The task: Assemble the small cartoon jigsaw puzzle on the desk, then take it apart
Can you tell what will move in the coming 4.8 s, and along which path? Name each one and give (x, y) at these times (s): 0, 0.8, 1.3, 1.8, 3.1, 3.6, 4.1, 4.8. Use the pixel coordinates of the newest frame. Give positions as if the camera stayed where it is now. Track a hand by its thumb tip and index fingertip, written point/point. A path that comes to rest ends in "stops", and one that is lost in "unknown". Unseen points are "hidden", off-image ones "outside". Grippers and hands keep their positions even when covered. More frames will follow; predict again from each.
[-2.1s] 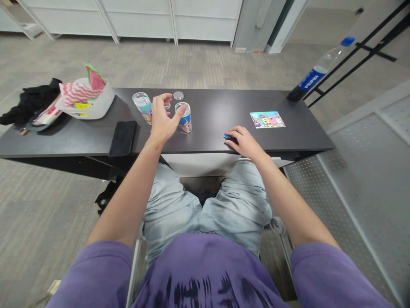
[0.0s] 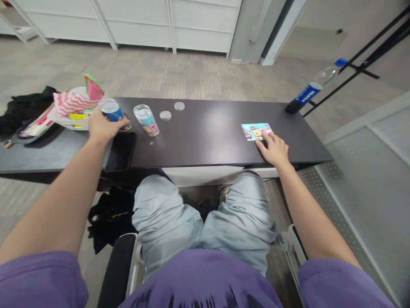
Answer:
small cartoon jigsaw puzzle: (258, 132) (213, 134) (209, 130) (210, 127) stops
left hand: (144, 109)/(122, 102) (209, 149)/(198, 128) (203, 142)/(201, 123) (205, 138)/(205, 124) (200, 126)/(200, 121) (206, 133)/(208, 131) (203, 138)/(203, 127) (202, 135)/(205, 130)
right hand: (255, 142)/(256, 138) (217, 141)/(224, 127) (210, 141)/(213, 123) (210, 141)/(211, 122) (219, 141)/(221, 124) (216, 142)/(219, 124) (216, 141)/(218, 121) (214, 128)/(213, 119)

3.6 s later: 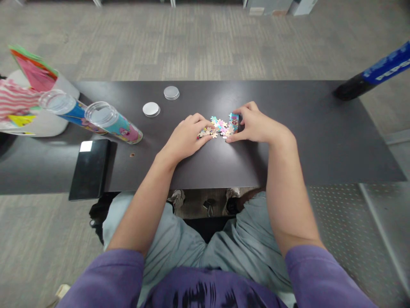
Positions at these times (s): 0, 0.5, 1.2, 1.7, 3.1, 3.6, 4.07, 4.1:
small cartoon jigsaw puzzle: (218, 128) (215, 129) (218, 128) (215, 131) (209, 133) stops
left hand: (209, 135)/(213, 131) (205, 141)/(205, 125) (203, 136)/(209, 129) (205, 131)/(209, 126) (198, 126)/(201, 123) (200, 126)/(207, 125) (195, 123)/(208, 123) (195, 123)/(208, 121)
right hand: (224, 144)/(228, 117) (223, 144)/(227, 113) (222, 126)/(221, 113) (216, 122)/(209, 116) (209, 130)/(208, 124) (211, 117)/(215, 120) (207, 120)/(206, 111) (207, 120)/(207, 110)

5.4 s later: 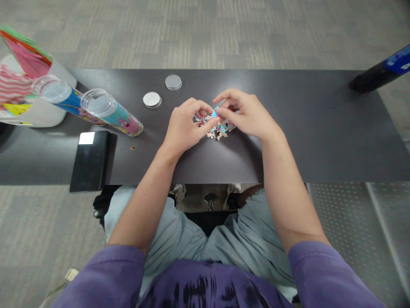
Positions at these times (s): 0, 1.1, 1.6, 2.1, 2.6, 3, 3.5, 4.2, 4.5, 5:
left hand: (211, 119)/(212, 117) (212, 126)/(214, 126) (205, 120)/(212, 117) (209, 119)/(211, 120) (207, 138)/(207, 114) (204, 122)/(210, 119) (196, 116)/(201, 108) (207, 123)/(213, 121) (209, 134)/(200, 103) (208, 111)/(206, 96)
right hand: (212, 113)/(213, 107) (219, 132)/(227, 123) (217, 122)/(221, 124) (209, 126)/(219, 116) (219, 141)/(216, 113) (214, 124)/(215, 118) (224, 114)/(216, 104) (217, 127)/(219, 121) (219, 128)/(219, 106) (201, 150)/(210, 101)

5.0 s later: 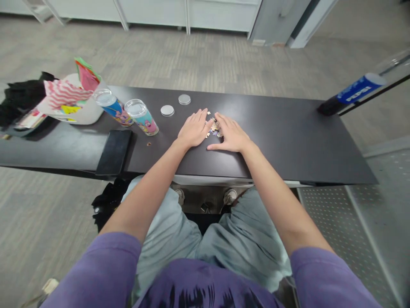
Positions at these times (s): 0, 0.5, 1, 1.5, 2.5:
small cartoon jigsaw puzzle: (214, 127) (207, 128) (210, 126) (214, 127) (222, 120)
left hand: (210, 122)/(209, 111) (195, 96)/(209, 100) (205, 135)/(201, 121) (214, 137)/(200, 115) (230, 131)/(221, 110)
right hand: (203, 149)/(212, 115) (196, 144)/(203, 116) (216, 119)/(214, 116) (223, 136)/(220, 136) (223, 111)/(215, 113)

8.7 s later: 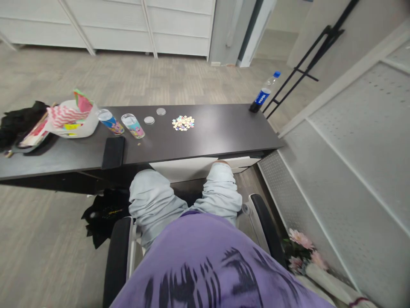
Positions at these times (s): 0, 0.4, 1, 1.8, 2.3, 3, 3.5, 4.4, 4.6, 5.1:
pink and yellow puzzle piece: hidden hidden hidden hidden hidden (183, 126) (183, 133) stops

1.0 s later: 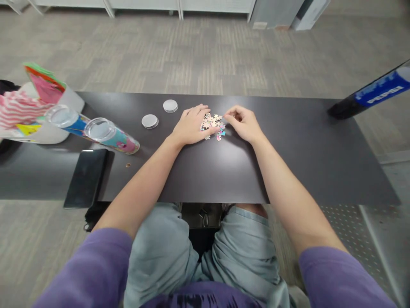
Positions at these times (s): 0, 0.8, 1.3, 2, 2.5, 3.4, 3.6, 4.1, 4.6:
pink and yellow puzzle piece: hidden hidden hidden (203, 137) (202, 147) (207, 149) (206, 149) (203, 145) (203, 146)
left hand: (214, 128)/(210, 111) (206, 124)/(207, 124) (202, 127)/(205, 128) (195, 140)/(199, 140) (198, 149)/(200, 146) (201, 152)/(204, 150) (200, 151)/(204, 149) (198, 148)/(201, 147) (196, 148)/(200, 147)
right hand: (220, 118)/(225, 118) (216, 126)/(227, 121) (220, 121)/(227, 116) (220, 147)/(222, 144) (220, 155)/(224, 148) (216, 155)/(217, 149) (217, 153)/(217, 149) stops

